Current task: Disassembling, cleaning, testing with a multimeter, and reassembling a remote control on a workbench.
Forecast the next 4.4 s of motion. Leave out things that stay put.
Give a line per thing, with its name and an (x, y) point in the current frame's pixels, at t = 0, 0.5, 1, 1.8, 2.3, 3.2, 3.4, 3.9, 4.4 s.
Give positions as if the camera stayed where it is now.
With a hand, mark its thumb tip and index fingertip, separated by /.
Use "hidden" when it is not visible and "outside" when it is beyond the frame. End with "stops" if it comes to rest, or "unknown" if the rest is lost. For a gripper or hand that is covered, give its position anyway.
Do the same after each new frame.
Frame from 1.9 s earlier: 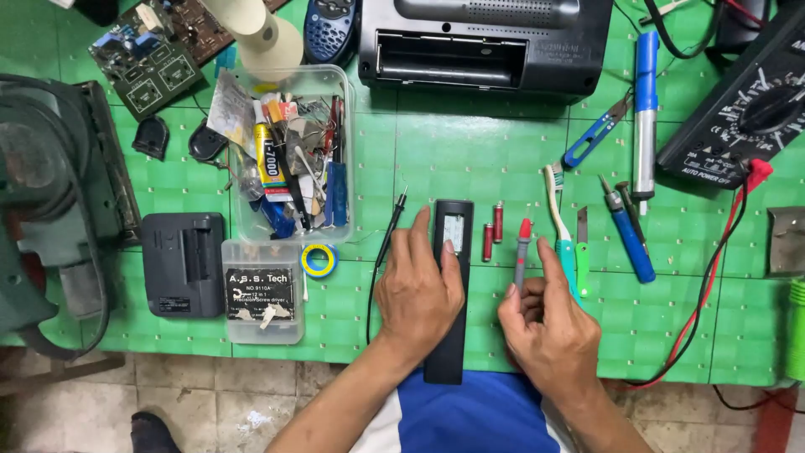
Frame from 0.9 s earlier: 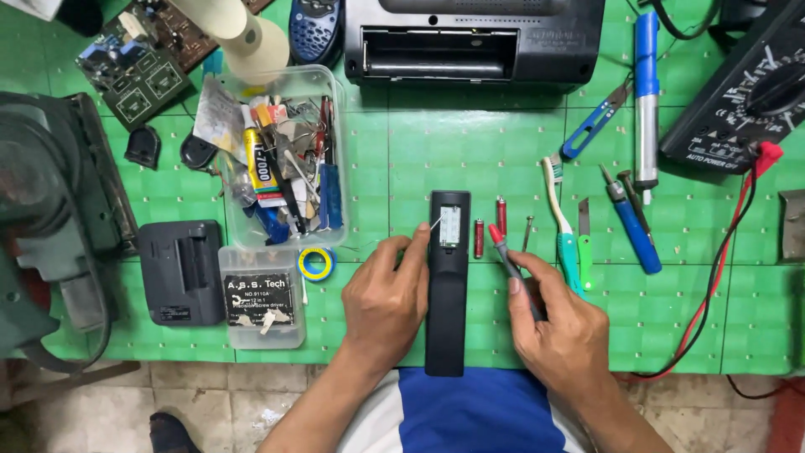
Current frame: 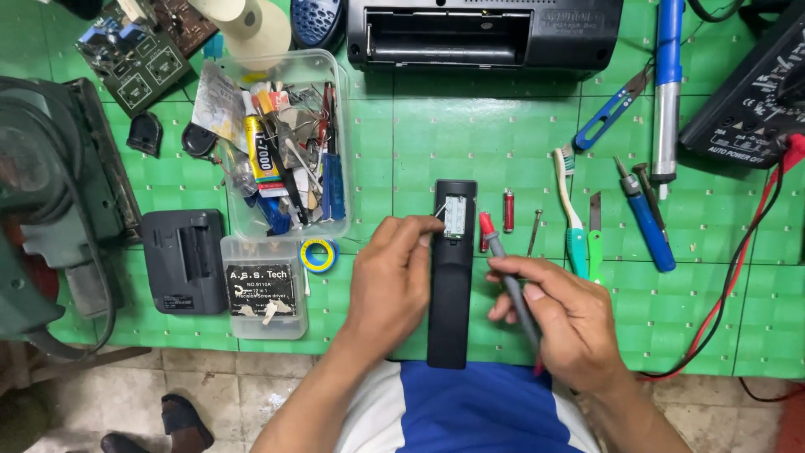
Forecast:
red and grey multimeter probe: (512, 284) (537, 284) (519, 272) (519, 262) (515, 258) (506, 255) (519, 265) (513, 261) (517, 258)
black multimeter probe: (436, 215) (422, 257) (410, 240) (402, 236) (409, 235) stops
left hand: (420, 239)/(441, 229) (442, 254)/(446, 231) (429, 232)/(432, 205) (431, 221)/(440, 207) (439, 219)/(447, 205) stops
right hand: (530, 286)/(493, 265) (517, 258)/(521, 252) (488, 237)/(495, 227) (491, 229)/(496, 224) (488, 226)/(491, 219) (478, 226)/(483, 218) (482, 230)/(482, 223) (482, 236)/(488, 223) (491, 227)/(493, 220)

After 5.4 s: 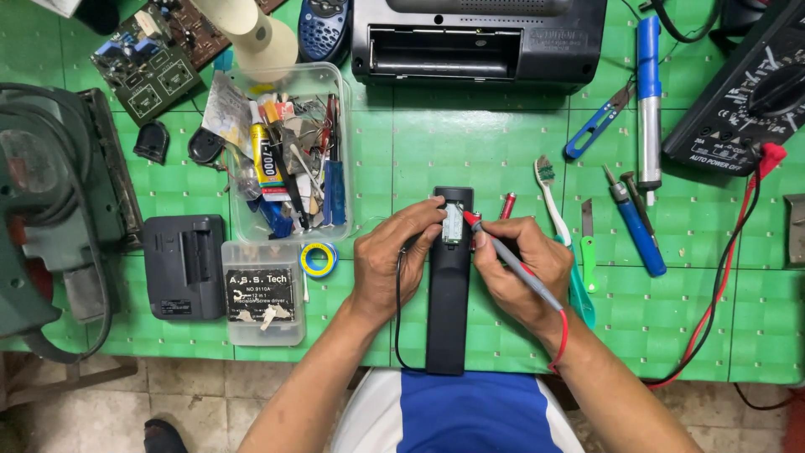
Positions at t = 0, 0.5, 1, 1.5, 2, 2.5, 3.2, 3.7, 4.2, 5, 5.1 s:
black multimeter probe: (410, 243) (413, 256) (416, 257) (423, 263) (422, 262) stops
left hand: (440, 223)/(448, 213) (446, 232)/(454, 219) stops

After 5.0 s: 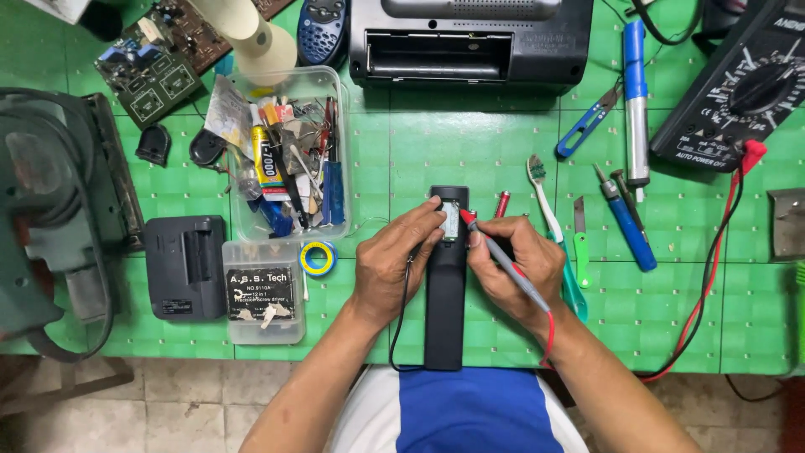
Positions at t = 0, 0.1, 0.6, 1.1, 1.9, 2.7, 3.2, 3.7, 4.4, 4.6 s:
black remote control: (445, 279) (445, 279) (445, 279) (445, 279) (451, 270) (440, 279) (462, 234) (455, 274) (455, 295) (462, 318)
red and grey multimeter probe: (504, 260) (502, 264) (507, 284) (551, 370) (652, 308) (582, 259) (600, 265) stops
black multimeter probe: (413, 254) (416, 253) (419, 256) (420, 233) (624, 191) (560, 189) stops
left hand: (441, 227)/(449, 215) (442, 228)/(450, 216) (445, 233)/(453, 217) (424, 261)/(458, 235) (500, 299)/(418, 229) (451, 288)/(438, 247) (468, 264)/(466, 221) (454, 309)/(430, 210) (461, 256)/(442, 175) (475, 280)/(459, 200)
right hand: (480, 233)/(484, 228) (480, 233)/(484, 228) (477, 233)/(482, 228) (505, 266)/(499, 255) (654, 244)/(646, 241) (617, 239)/(588, 198) (532, 290)/(537, 237) (485, 313)/(481, 257) (470, 303)/(458, 278) (475, 300)/(470, 273)

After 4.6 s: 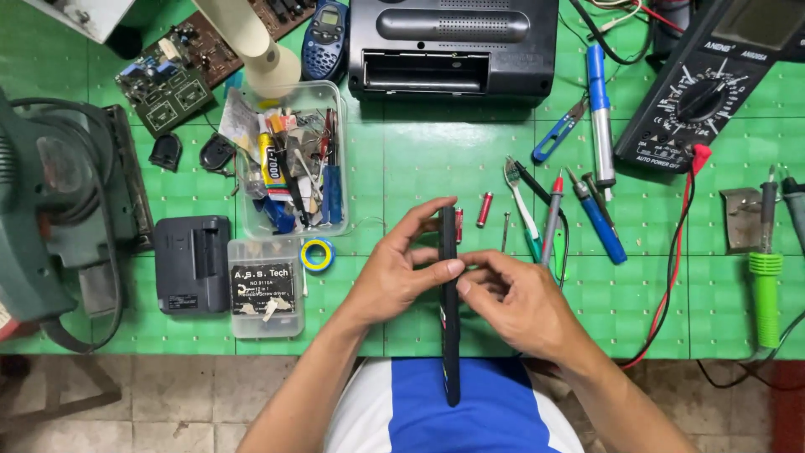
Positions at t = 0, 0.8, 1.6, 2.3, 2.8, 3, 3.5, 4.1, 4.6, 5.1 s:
black remote control: (449, 305) (451, 315) (457, 319) (457, 336) (458, 339) (457, 336) (446, 320) (440, 319) (447, 323) (447, 323)
left hand: (460, 267)/(445, 195) (460, 252)/(461, 212) (465, 286)/(469, 219) (479, 323)/(475, 244) (482, 315)/(480, 252) (479, 312)/(475, 246) (461, 290)/(453, 227) (452, 293)/(440, 225) (457, 305)/(452, 228) (458, 308)/(452, 225)
right hand: (460, 285)/(455, 263) (456, 275)/(444, 215) (465, 284)/(454, 222) (474, 280)/(464, 249) (486, 263)/(463, 252) (477, 269)/(459, 252) (450, 352)/(458, 249) (451, 368)/(446, 277) (448, 357)/(440, 259) (451, 364)/(450, 261)

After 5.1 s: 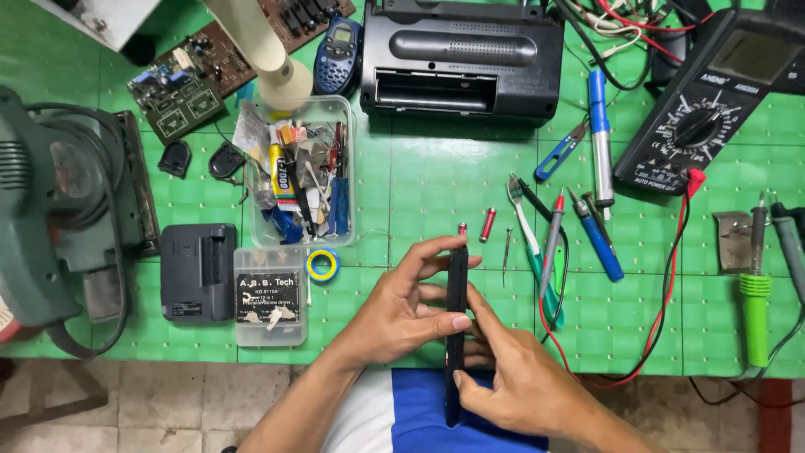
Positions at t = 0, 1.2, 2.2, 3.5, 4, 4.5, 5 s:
black remote control: (455, 336) (483, 286) (452, 221) (458, 233) stops
left hand: (467, 322)/(462, 240) (487, 317)/(485, 236) (450, 172)/(419, 110) (472, 194)/(451, 132) (472, 200)/(452, 135) (471, 196)/(449, 136) (466, 196)/(440, 137)
right hand: (457, 376)/(457, 274) (521, 307)/(496, 238) (491, 302)/(473, 234) (470, 313)/(449, 286) (479, 316)/(455, 283) (480, 330)/(456, 270) (482, 331)/(467, 268)

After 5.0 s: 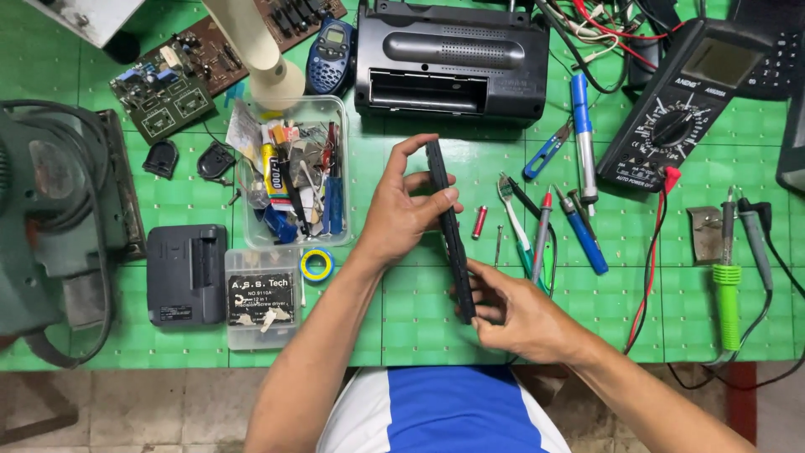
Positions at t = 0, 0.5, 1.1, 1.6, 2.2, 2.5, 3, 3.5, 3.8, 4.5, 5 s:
black remote control: (450, 232) (457, 245) (468, 253) (468, 248) (482, 217) (479, 228) (484, 238) (481, 242) (478, 242) (486, 247) (468, 230)
left hand: (457, 192)/(431, 136) (461, 203)/(437, 146) (474, 221)/(458, 154) (470, 222)/(454, 148) (486, 251)/(476, 178) (485, 261)/(475, 188) (490, 273)/(480, 197) (478, 270)/(477, 200) (484, 271)/(478, 198) (488, 274)/(482, 206) (476, 260)/(517, 238)
right hand: (474, 326)/(457, 265) (486, 299)/(476, 236) (481, 282)/(473, 230) (476, 283)/(471, 225) (505, 235)/(510, 136) (511, 246)/(522, 153) (510, 257)/(503, 189) (509, 269)/(496, 196) (514, 273)/(494, 196) (532, 269)/(502, 199) (565, 248)/(529, 213)

